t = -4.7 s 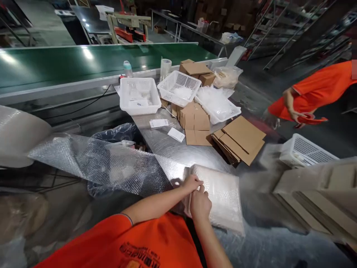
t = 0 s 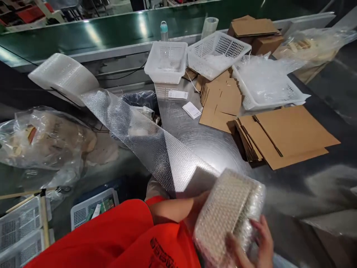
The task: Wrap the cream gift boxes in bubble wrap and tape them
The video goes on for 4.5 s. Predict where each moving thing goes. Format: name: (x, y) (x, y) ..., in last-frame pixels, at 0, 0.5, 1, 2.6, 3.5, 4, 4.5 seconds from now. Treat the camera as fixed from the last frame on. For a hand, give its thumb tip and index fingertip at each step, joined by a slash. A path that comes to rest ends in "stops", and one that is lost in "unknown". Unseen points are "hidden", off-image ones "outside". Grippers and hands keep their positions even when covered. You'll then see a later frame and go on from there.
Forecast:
cream gift box: hidden (213, 197) (218, 196) (246, 217) (252, 223) stops
long strip of bubble wrap: hidden (141, 137) (142, 132) (148, 136) (149, 137) (147, 134) (145, 132)
black utility knife: hidden hidden hidden outside (212, 191) (193, 158) (191, 153)

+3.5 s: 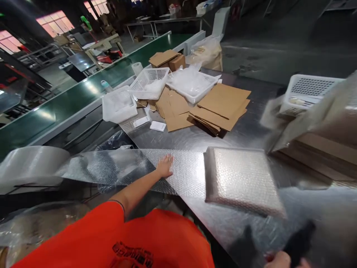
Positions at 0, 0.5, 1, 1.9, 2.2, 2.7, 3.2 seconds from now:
long strip of bubble wrap: (134, 168) (133, 167) (130, 166) (115, 166) (111, 165) (118, 167) (99, 163)
black utility knife: (203, 175) (178, 161) (174, 158) (269, 230) stops
left hand: (171, 174)/(173, 157) (172, 174)/(173, 153) (172, 172)/(173, 152) (159, 169)/(159, 153) (143, 171)/(146, 159) (148, 171)/(153, 155) (123, 159)/(126, 156)

